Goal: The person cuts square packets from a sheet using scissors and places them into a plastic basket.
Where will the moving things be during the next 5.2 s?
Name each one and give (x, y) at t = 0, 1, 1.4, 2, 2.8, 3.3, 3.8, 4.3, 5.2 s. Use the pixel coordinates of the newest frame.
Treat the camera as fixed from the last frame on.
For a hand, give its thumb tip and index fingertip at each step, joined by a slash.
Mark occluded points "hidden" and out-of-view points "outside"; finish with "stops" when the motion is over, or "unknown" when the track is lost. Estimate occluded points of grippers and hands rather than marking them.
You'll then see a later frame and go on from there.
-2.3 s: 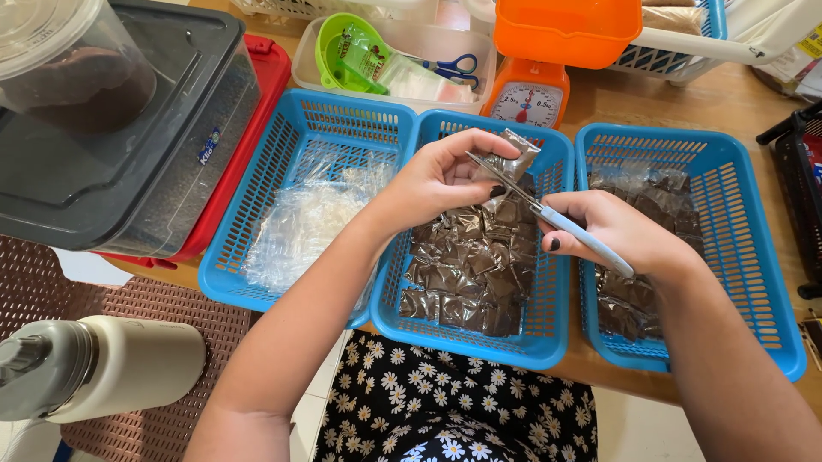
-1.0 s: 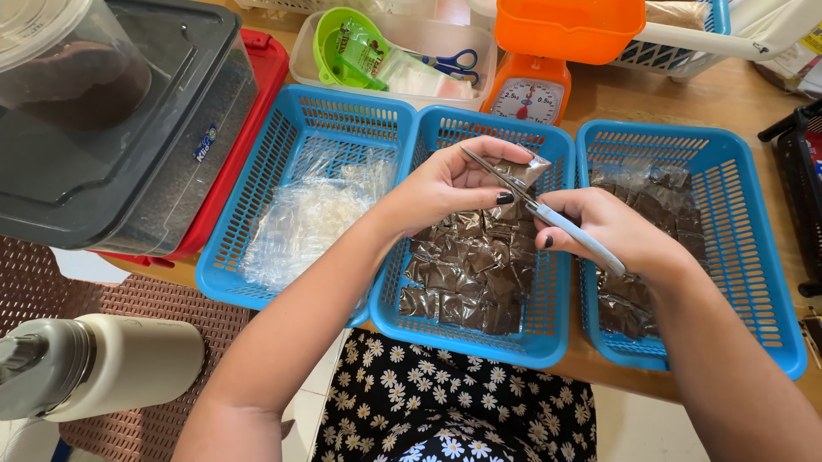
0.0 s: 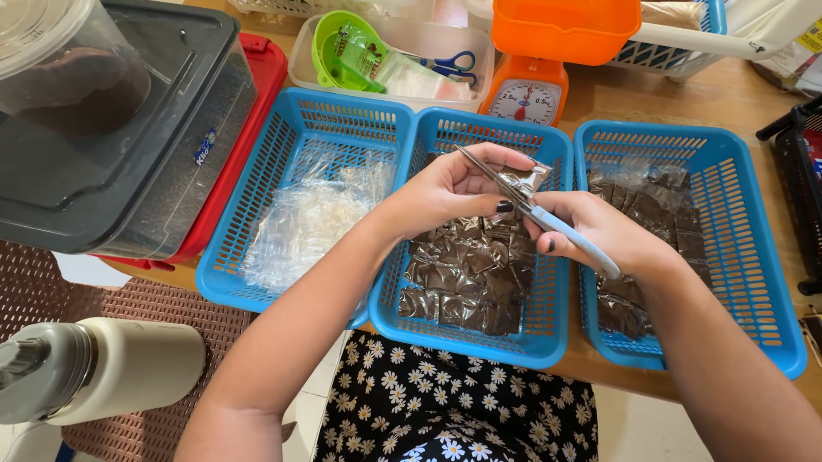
scissors with light blue handles: (537, 213) (772, 148) outside outside (617, 178) (560, 153) (569, 159) (558, 206) (545, 211)
long strip of brown packets: hidden hidden hidden (643, 261) (518, 219) (493, 192) (480, 172) (469, 152) (479, 170)
left hand: (511, 205)/(530, 164) (479, 207)/(486, 211) (362, 232)/(357, 208) (626, 262)/(636, 265) (517, 230)/(544, 205) (479, 206)/(487, 188) (482, 176)/(505, 156) (470, 160)/(487, 133) (483, 182)/(502, 154)
right hand: (523, 240)/(541, 240) (789, 184)/(705, 184) (789, 263)/(787, 275) (811, 280)/(798, 296) (577, 198)/(581, 195) (529, 175)/(530, 172) (552, 180)/(556, 186) (564, 234)/(572, 242) (555, 241)/(565, 248)

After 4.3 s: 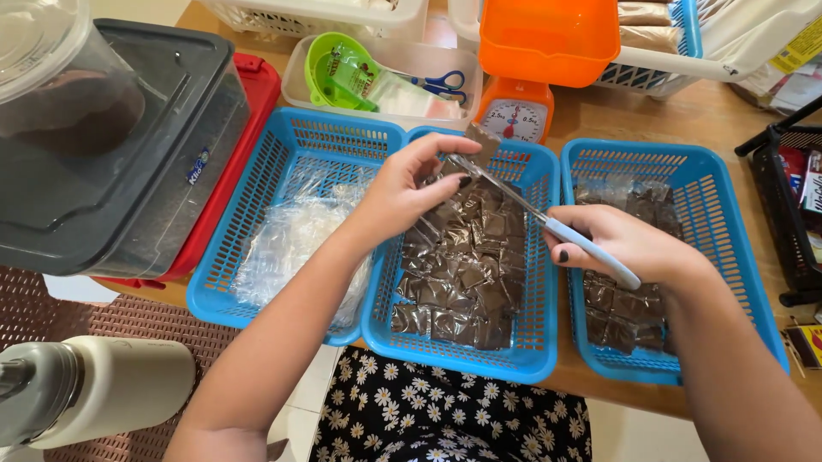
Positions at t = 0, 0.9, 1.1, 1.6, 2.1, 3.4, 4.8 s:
scissors with light blue handles: (547, 222) (535, 227) (536, 230) (537, 230) (532, 232) (528, 232) (562, 185)
long strip of brown packets: (460, 171) (469, 188) (471, 189) (470, 189) (472, 196) (479, 205) (497, 214)
left hand: (460, 178)/(477, 152) (473, 200)/(492, 173) (475, 201)/(495, 174) (473, 203)/(494, 172) (479, 209)/(492, 170) (486, 220)/(505, 176) (494, 231)/(510, 177)
right hand: (553, 250)/(562, 257) (545, 257)/(555, 263) (546, 259)/(552, 263) (545, 257)/(559, 264) (547, 264)/(546, 264) (540, 260)/(539, 264) (543, 215)/(540, 214)

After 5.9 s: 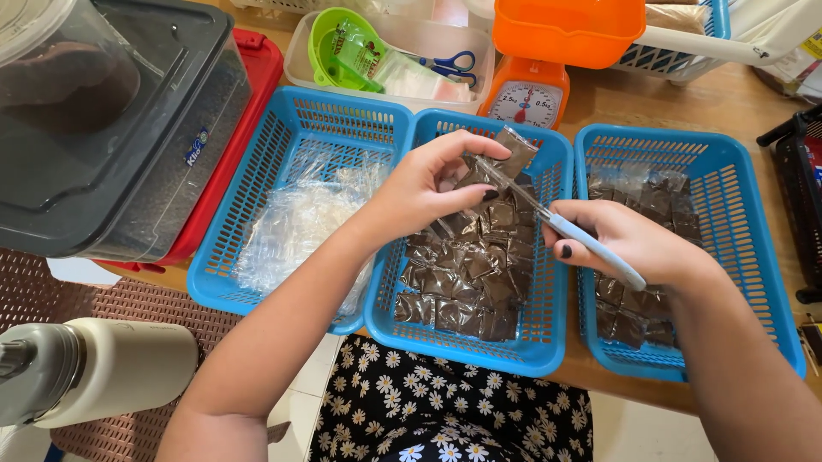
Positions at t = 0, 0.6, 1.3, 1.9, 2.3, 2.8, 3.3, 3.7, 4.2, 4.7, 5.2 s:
scissors with light blue handles: (551, 218) (549, 217) (551, 219) (548, 219) (544, 220) (543, 222) (539, 222) (536, 224) (555, 198) (549, 196) (584, 164)
long strip of brown packets: (484, 173) (484, 172) (485, 171) (487, 175) (490, 180) (489, 182) (494, 192) (494, 198) (497, 204) (504, 213) (515, 201)
left hand: (486, 191)/(505, 159) (488, 192)/(506, 158) (488, 192)/(506, 156) (489, 196)/(510, 160) (493, 200)/(508, 161) (491, 198)/(507, 160) (499, 207)/(516, 170) (503, 214)/(521, 177) (506, 215)/(522, 162) (512, 228)/(528, 167) (503, 213)/(520, 156)
right hand: (555, 247)/(561, 254) (550, 244)/(564, 254) (549, 243)/(567, 255) (547, 246)/(565, 255) (547, 250)/(560, 256) (544, 251)/(565, 255) (546, 251)/(559, 257) (539, 251)/(551, 257) (538, 222)/(535, 227) (532, 219)/(532, 218) (559, 194)/(561, 193)

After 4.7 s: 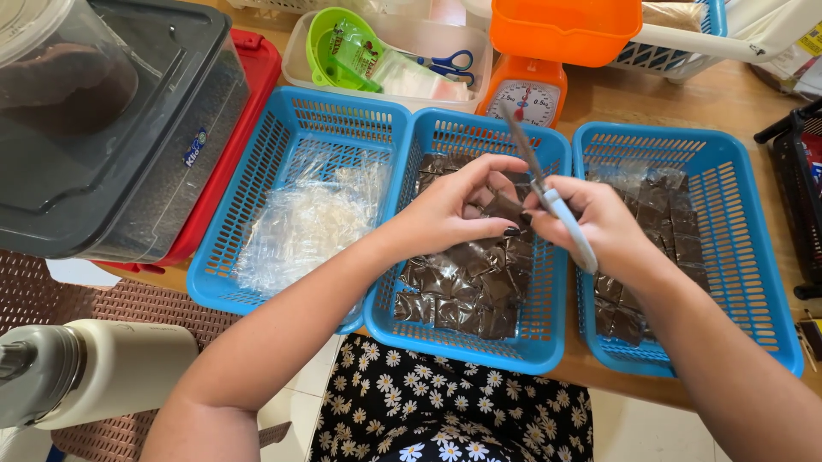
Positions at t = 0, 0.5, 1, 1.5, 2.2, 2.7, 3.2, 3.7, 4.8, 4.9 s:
scissors with light blue handles: (546, 194) (580, 162) (574, 179) (550, 216) (551, 216) (546, 217) (547, 216) (545, 217) (534, 220) (534, 219)
long strip of brown packets: (501, 210) (512, 198) (480, 154) (484, 168) (486, 170) (489, 176) (489, 176) (491, 179) (493, 195) (494, 195)
left hand: (510, 225)/(525, 165) (500, 211)/(516, 154) (474, 169)/(491, 132) (482, 188)/(501, 155) (480, 192)/(505, 158) (484, 198)/(507, 164) (484, 196)/(508, 161) (487, 201)/(508, 165) (495, 211)/(515, 171) (495, 212)/(515, 171)
right hand: (530, 217)/(529, 216) (556, 191)/(558, 191) (568, 208)/(562, 210) (559, 245)/(556, 251) (555, 241)/(572, 250) (551, 246)/(561, 254) (549, 244)/(558, 253) (545, 245)/(563, 254) (542, 250)/(547, 254) (542, 250)/(548, 256)

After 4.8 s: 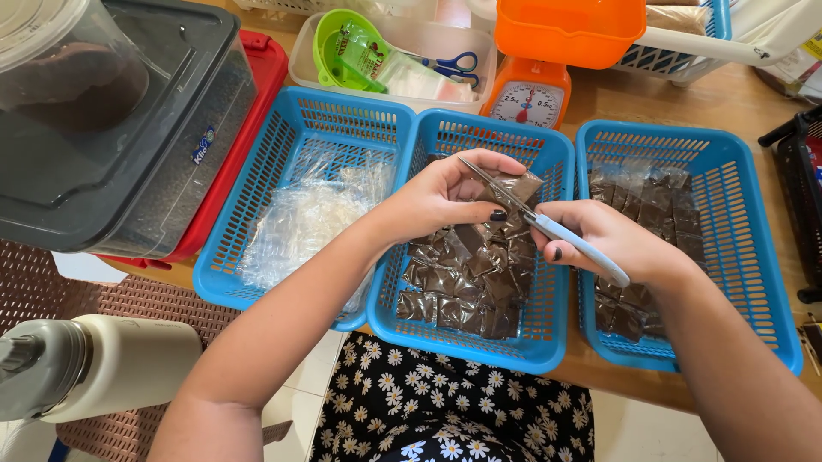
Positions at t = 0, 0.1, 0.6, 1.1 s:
scissors with light blue handles: (538, 221) (537, 219) (549, 197) (569, 171)
long strip of brown packets: (497, 195) (498, 195) (493, 208) (512, 204)
right hand: (545, 250)/(550, 255) (546, 250)/(551, 256) (530, 223)/(537, 230) (552, 204)/(547, 205)

